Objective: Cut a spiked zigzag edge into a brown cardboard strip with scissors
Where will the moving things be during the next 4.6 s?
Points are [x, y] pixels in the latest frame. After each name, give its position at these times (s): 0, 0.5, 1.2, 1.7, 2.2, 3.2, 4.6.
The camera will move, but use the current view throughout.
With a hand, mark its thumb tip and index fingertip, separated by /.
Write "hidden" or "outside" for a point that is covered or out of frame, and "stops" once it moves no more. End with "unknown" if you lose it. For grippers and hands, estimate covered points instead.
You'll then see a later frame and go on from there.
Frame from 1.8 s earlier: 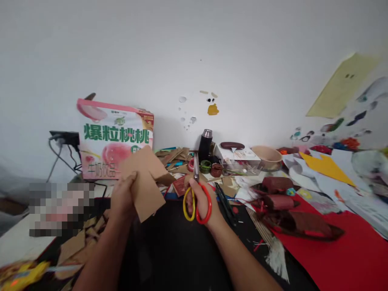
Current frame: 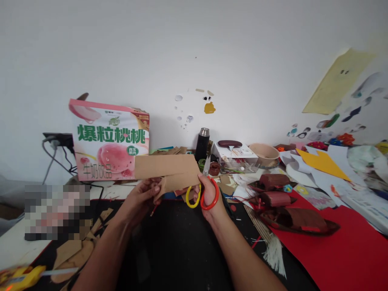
scissors with red and yellow handles: [203, 185] [194, 190] [192, 193] [179, 208] [193, 193] [172, 213] [171, 211]
brown cardboard piece: [171, 172] [165, 166] [167, 164] [154, 164] [167, 172] [132, 155] [153, 158]
left hand: [163, 187]/[162, 185] [136, 171]/[143, 165] [166, 180]/[167, 178] [147, 175]/[149, 177] [154, 175]/[159, 179] [131, 169]/[131, 172] [145, 173]/[149, 174]
right hand: [198, 170]/[200, 183] [185, 180]/[187, 189] [185, 179]/[187, 190] [170, 190]/[171, 199] [185, 179]/[188, 189] [159, 208]/[155, 211] [157, 207]/[158, 214]

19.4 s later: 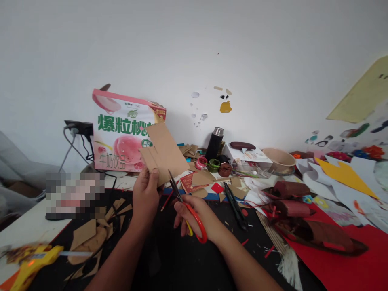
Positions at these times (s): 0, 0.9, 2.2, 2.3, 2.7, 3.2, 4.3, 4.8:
brown cardboard piece: [164, 154] [177, 158] [181, 161] [181, 161] [180, 160] [174, 163] [178, 165] [179, 165]
left hand: [158, 168]/[160, 167] [168, 173]/[172, 169] [173, 176]/[175, 171] [173, 175]/[175, 170] [173, 175]/[174, 169] [166, 171]/[168, 168] [171, 173]/[171, 165] [170, 173]/[172, 166]
right hand: [174, 202]/[173, 210] [179, 196]/[178, 206] [178, 195]/[180, 208] [177, 195]/[180, 208] [174, 195]/[182, 207] [175, 202]/[176, 209] [177, 197]/[179, 210] [175, 197]/[179, 211]

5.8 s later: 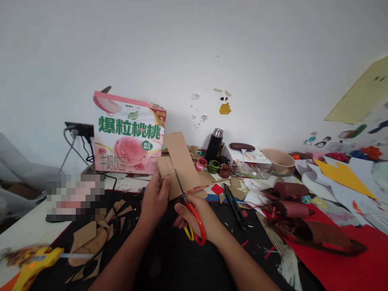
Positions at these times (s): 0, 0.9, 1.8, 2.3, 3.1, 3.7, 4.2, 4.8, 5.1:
brown cardboard piece: [179, 167] [181, 167] [181, 169] [180, 170] [174, 174] [173, 178] stops
left hand: [171, 173]/[171, 167] [173, 175]/[174, 169] [173, 175]/[175, 170] stops
right hand: [173, 204]/[173, 208] [174, 199]/[179, 211] [172, 203]/[179, 213] [172, 203]/[180, 213] [171, 203]/[177, 211] [174, 200]/[179, 210] stops

